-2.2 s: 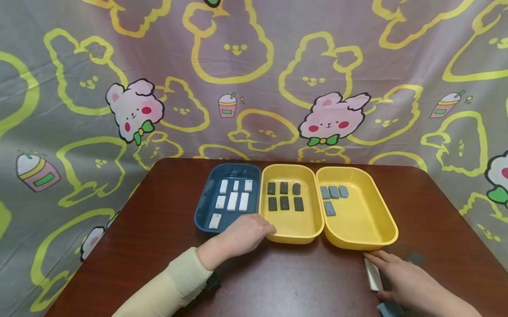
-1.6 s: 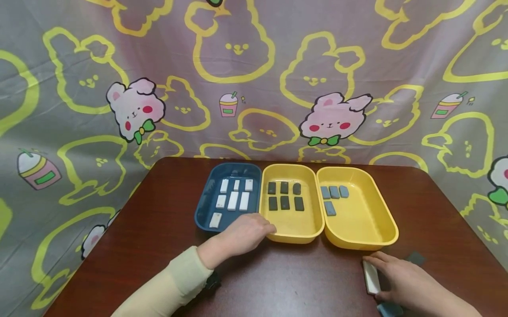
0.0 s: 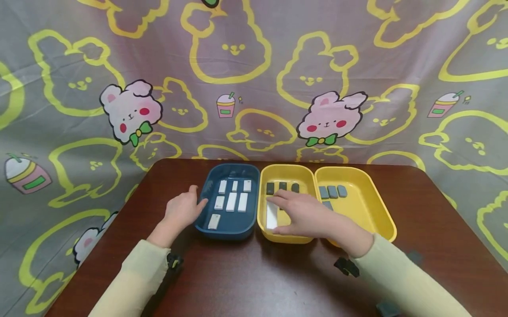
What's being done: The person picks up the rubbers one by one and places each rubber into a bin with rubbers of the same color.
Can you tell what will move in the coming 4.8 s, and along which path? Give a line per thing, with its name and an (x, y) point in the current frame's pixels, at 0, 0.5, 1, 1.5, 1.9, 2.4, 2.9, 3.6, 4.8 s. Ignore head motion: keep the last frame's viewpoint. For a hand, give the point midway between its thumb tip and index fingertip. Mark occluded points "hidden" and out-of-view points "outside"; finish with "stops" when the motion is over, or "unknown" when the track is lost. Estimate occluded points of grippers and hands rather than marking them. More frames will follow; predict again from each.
white rectangular rubber: (271, 215) (236, 213) (227, 220) stops
right hand: (269, 218) (234, 213) (226, 218) (226, 222) (223, 223) (227, 215) (260, 207) (379, 213) (404, 265)

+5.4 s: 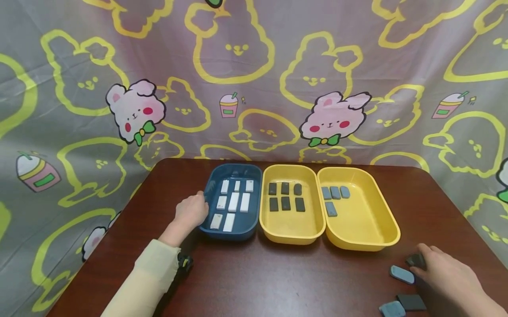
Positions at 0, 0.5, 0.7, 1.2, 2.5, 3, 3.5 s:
short black rubber: (415, 261) (422, 254) (429, 239) (371, 202) (274, 223) stops
left hand: (203, 201) (204, 201) (204, 197) (231, 194) (265, 227) stops
right hand: (416, 269) (423, 263) (426, 245) (371, 207) (277, 225) (276, 226) (279, 221)

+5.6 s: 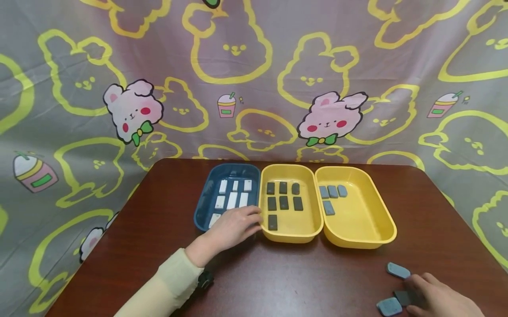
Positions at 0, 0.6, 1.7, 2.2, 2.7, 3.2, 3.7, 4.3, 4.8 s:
long black rubber: (407, 299) (406, 297) (403, 297) (401, 297) (397, 264) (340, 218) (299, 215) (286, 220) (286, 223)
right hand: (407, 305) (394, 302) (390, 301) (389, 303) (385, 272) (335, 223) (296, 219) (284, 224) (283, 222)

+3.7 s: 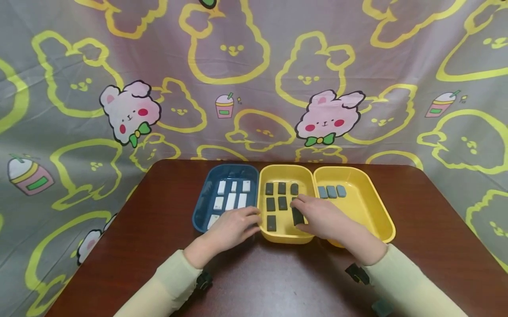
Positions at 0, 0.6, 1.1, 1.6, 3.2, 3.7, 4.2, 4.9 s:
long black rubber: (298, 216) (285, 221) stops
wide blue-grey rubber: (383, 306) (383, 306) (383, 306) (383, 306) hidden hidden (384, 303) (394, 262)
right hand: (295, 219) (283, 225) (282, 222) (309, 208) unknown

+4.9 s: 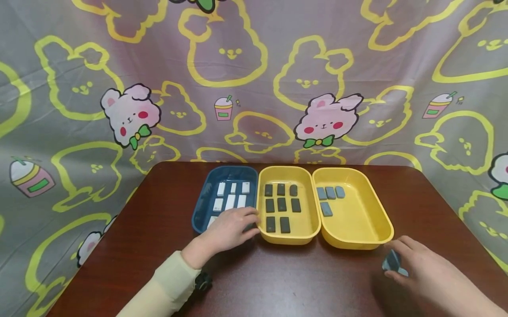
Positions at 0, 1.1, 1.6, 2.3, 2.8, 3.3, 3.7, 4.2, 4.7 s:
wide blue-grey rubber: (391, 262) (341, 203) (339, 206) stops
left hand: (261, 227) (325, 232) stops
right hand: (384, 265) (341, 206) (339, 208) (360, 199) (402, 227) (388, 271) (383, 275) (389, 283) (393, 281)

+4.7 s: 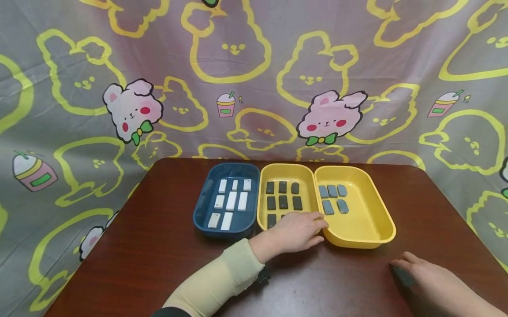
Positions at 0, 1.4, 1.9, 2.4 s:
oval blue-grey rubber: (403, 276) (356, 203) (352, 206) hidden
right hand: (395, 281) (354, 207) (351, 209) unknown

